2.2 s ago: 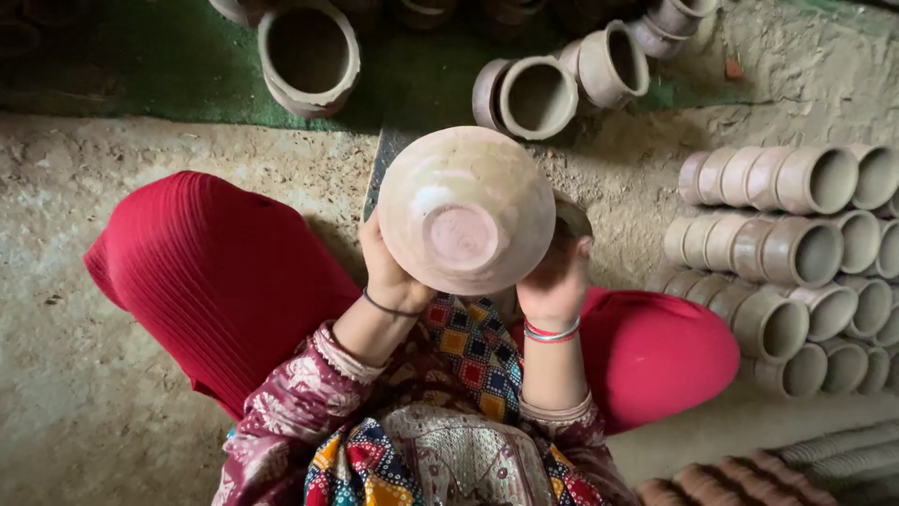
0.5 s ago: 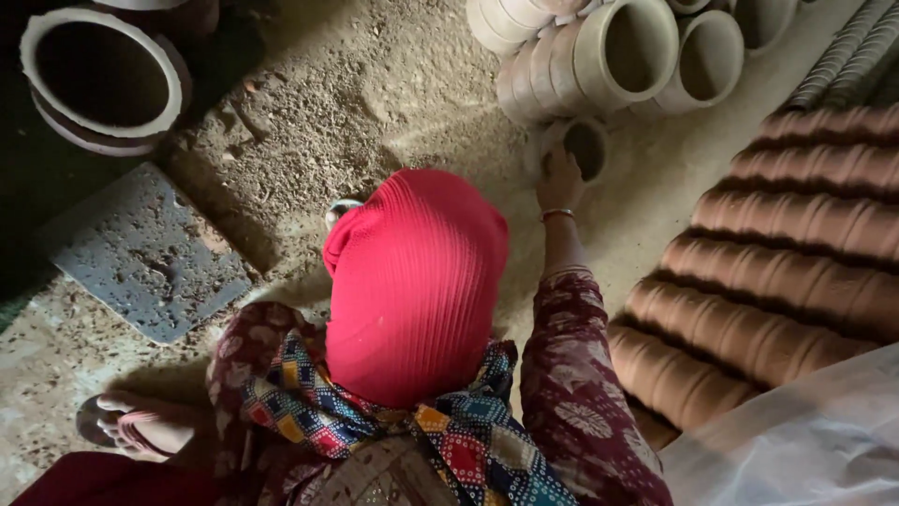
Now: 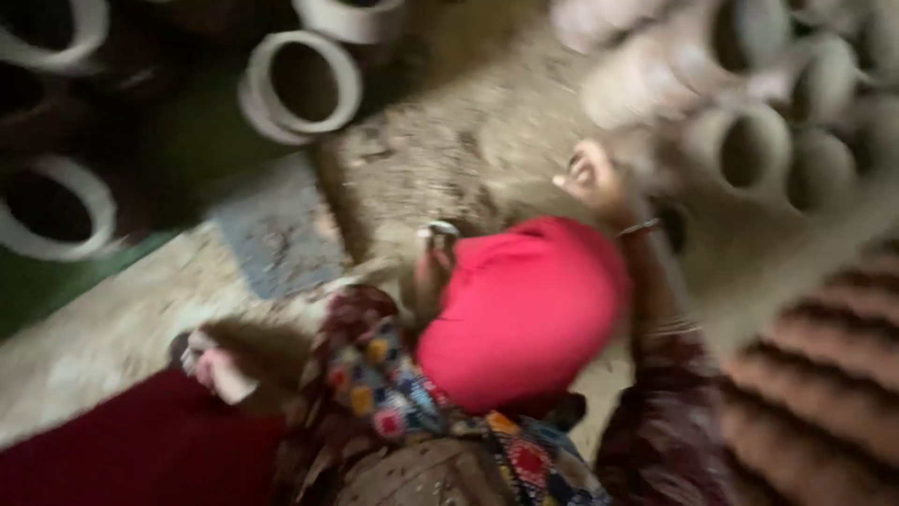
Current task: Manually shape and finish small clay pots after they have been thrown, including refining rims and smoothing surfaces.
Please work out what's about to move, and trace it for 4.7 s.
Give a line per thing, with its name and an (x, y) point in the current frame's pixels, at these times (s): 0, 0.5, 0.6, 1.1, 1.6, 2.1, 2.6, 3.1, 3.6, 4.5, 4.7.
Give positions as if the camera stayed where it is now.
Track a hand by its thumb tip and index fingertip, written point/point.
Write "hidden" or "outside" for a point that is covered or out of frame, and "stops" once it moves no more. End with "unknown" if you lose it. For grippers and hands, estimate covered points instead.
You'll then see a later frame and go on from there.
clay pot with flared rim: (305, 83) (305, 83) (305, 83) (301, 138) (263, 291) (318, 259) (318, 260) (310, 248) (290, 281) (288, 296) (293, 294)
metal ring scraper: hidden hidden hidden (333, 139) (389, 391) (395, 233) (360, 240) (364, 211) (332, 235) (307, 267) (342, 269)
right hand: (561, 181)/(577, 141) (408, 133)/(384, 106) (417, 133)/(389, 105) (333, 183)/(341, 139) (333, 405)/(322, 349) (351, 244)/(369, 196) (312, 249)/(333, 194) (318, 232)/(325, 143) (326, 275)/(316, 181) (303, 297)/(283, 222) (345, 292)/(314, 226)

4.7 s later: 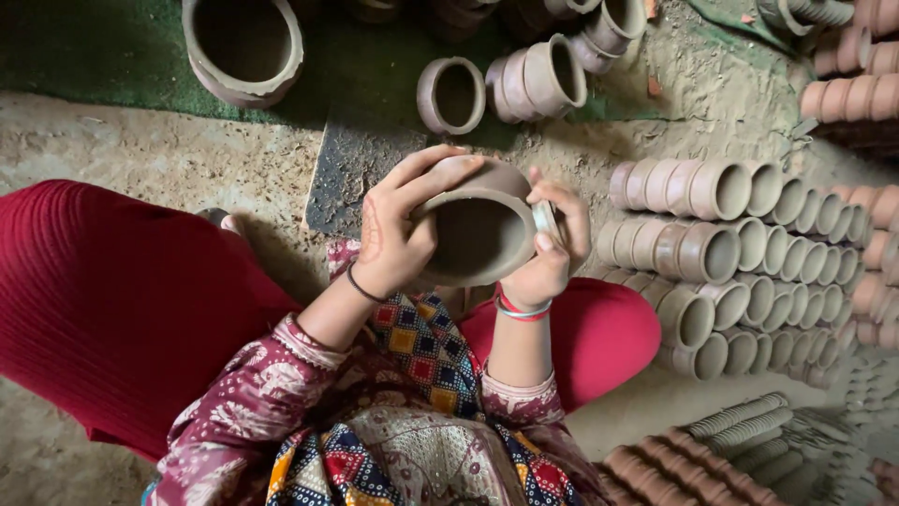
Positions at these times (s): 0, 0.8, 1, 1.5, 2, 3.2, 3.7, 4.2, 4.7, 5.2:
clay pot with flared rim: (475, 222) (448, 261) (447, 269) (459, 243) (470, 227) (436, 261) (470, 206) (451, 257) (452, 241) (469, 203)
metal ring scraper: (548, 226) (492, 235) (488, 240) (526, 238) (536, 228) (464, 239) (563, 217) (488, 230) (497, 234) (567, 206)
left hand: (426, 206)/(475, 160) (429, 238)/(465, 132) (427, 239)/(470, 140) (449, 208)/(435, 96) (419, 222)/(460, 150) (439, 245)/(447, 135) (412, 225)/(423, 133) (417, 241)/(462, 190) (436, 228)/(431, 114) (404, 207)/(431, 126)
right hand: (546, 240)/(543, 190) (473, 249)/(470, 214) (463, 250)/(460, 217) (504, 247)/(522, 205) (517, 230)/(528, 195) (444, 253)/(454, 218) (544, 227)/(570, 187) (475, 240)/(479, 201) (484, 232)/(483, 207) (539, 220)/(574, 177)

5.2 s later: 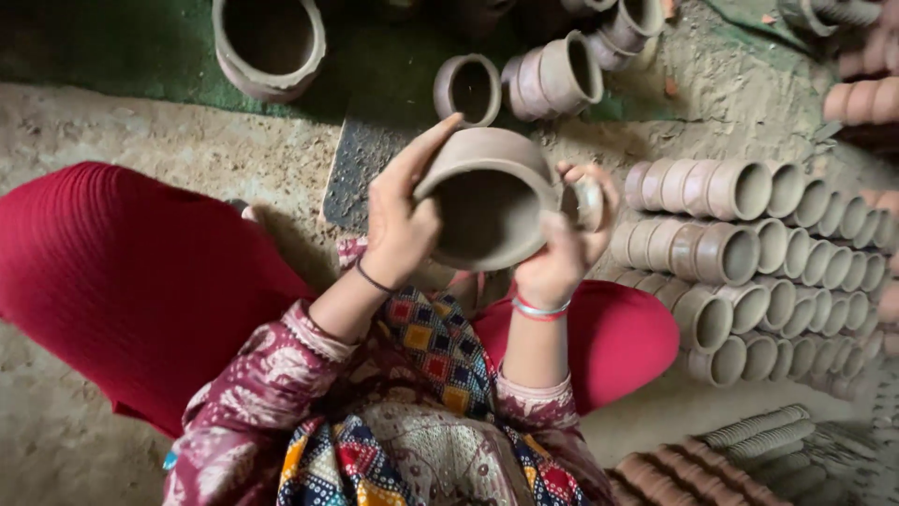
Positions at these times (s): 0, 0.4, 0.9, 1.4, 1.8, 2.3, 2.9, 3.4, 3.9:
clay pot with flared rim: (486, 198) (486, 195) (497, 201) (498, 232) (554, 205) (488, 176) (472, 199) (472, 194) (468, 186)
metal ring scraper: (584, 204) (573, 222) (584, 217) (588, 172) (581, 177) (574, 183) (516, 229) (520, 228) (520, 248)
left hand: (422, 201)/(451, 121) (420, 205)/(452, 121) (431, 198)/(476, 124) (447, 208)/(479, 141) (486, 256)/(507, 138) (477, 191)/(469, 187) (481, 210)/(452, 233) (483, 206)/(454, 229) (431, 151)/(439, 187)
right hand: (556, 216)/(592, 175) (569, 235)/(582, 187) (579, 226)/(592, 179) (566, 200)/(560, 166) (567, 207)/(546, 170) (570, 199)/(577, 157) (477, 230)/(533, 185) (476, 234)/(530, 186) (480, 256)/(528, 203)

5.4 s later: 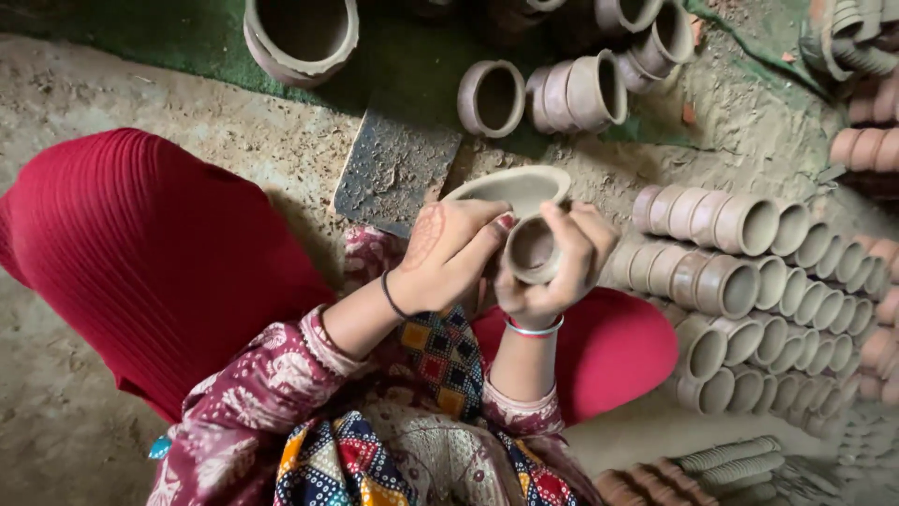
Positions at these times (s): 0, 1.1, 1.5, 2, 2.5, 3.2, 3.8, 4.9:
clay pot with flared rim: (506, 208) (511, 209) (535, 219) (530, 217) (525, 233) (500, 221) (529, 237) (486, 212)
metal ring scraper: (535, 249) (533, 276) (645, 250) (552, 262) (663, 238) (580, 243) (607, 238) (571, 243)
left hand: (507, 223)/(502, 233) (472, 164)/(493, 196) (484, 180)/(514, 194) (498, 214)/(526, 217) (464, 205)/(507, 204) (458, 255)/(513, 201) (527, 317)/(566, 244) (485, 292)/(520, 249)
right hand: (507, 261)/(560, 204) (500, 271)/(553, 242) (644, 282)/(659, 210) (528, 283)/(566, 214) (674, 268)/(676, 222) (564, 268)/(573, 208) (616, 264)/(593, 205) (549, 267)/(565, 213)

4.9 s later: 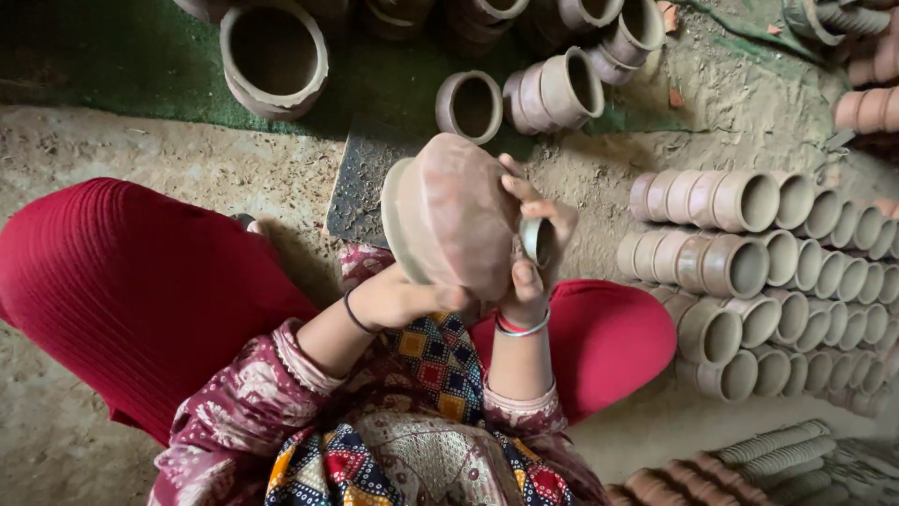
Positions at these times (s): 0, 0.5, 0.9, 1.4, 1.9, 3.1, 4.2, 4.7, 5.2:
clay pot with flared rim: (451, 219) (443, 196) (453, 195) (450, 178) (446, 172) (465, 199) (470, 211) (495, 203) (461, 183)
metal ring scraper: (537, 240) (585, 213) (551, 247) (527, 235) (485, 266) (472, 284) (466, 290) (472, 255) (478, 219)
left hand: (457, 298)/(494, 252) (386, 254)/(449, 204) (382, 243)/(443, 194) (379, 221)/(447, 166) (402, 217)/(451, 169) (425, 257)/(449, 257) (418, 260)/(448, 258) (442, 227)/(466, 215) (402, 152)/(415, 186)
right hand: (516, 266)/(529, 211) (550, 208)/(589, 188) (536, 273)/(564, 211) (503, 274)/(550, 219) (457, 274)/(512, 231) (449, 313)/(492, 246) (442, 311)/(495, 258) (586, 186)/(550, 156) (439, 228)/(506, 186)

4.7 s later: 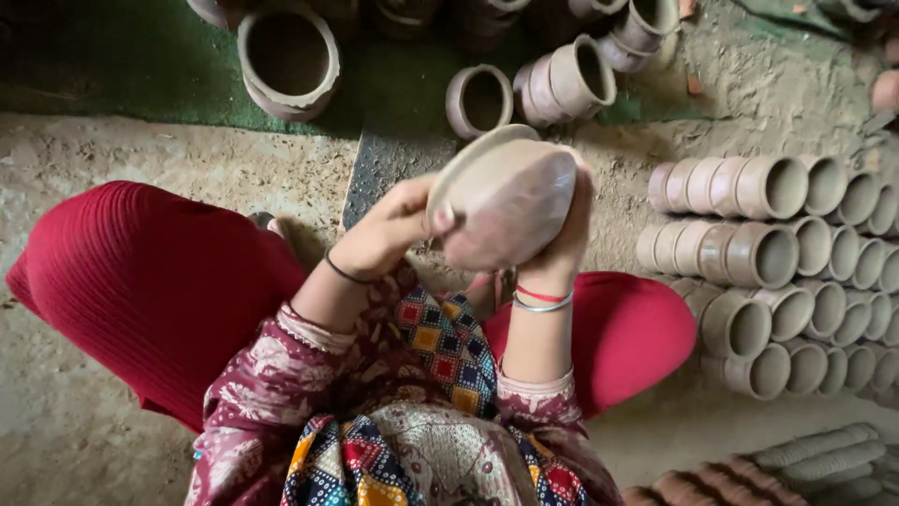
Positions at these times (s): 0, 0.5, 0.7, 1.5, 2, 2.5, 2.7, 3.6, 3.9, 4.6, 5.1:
clay pot with flared rim: (503, 198) (469, 180) (474, 197) (469, 193) (460, 189) (461, 184) (454, 174) (428, 161) (436, 158) (418, 126) (431, 136)
metal ring scraper: (475, 246) (481, 212) (487, 244) (496, 257) (502, 223) (521, 204) (469, 253) (510, 253) (505, 201) (436, 236) (494, 178)
left hand: (449, 222)/(474, 210) (410, 153)/(424, 184) (414, 159)/(434, 185) (401, 151)/(448, 157) (390, 148)/(443, 146) (379, 144)/(444, 133) (376, 143)/(441, 132) (350, 143)/(410, 119) (360, 130)/(434, 109) (344, 140)/(399, 109) (355, 140)/(404, 109)
right hand: (596, 177)/(559, 149) (443, 222)/(507, 178) (449, 249)/(502, 204) (460, 264)/(517, 218) (457, 240)/(525, 194) (483, 229)/(555, 177) (446, 255)/(508, 208) (479, 268)/(528, 206) (464, 221)/(523, 165) (411, 257)/(467, 200) (449, 195)/(509, 132)

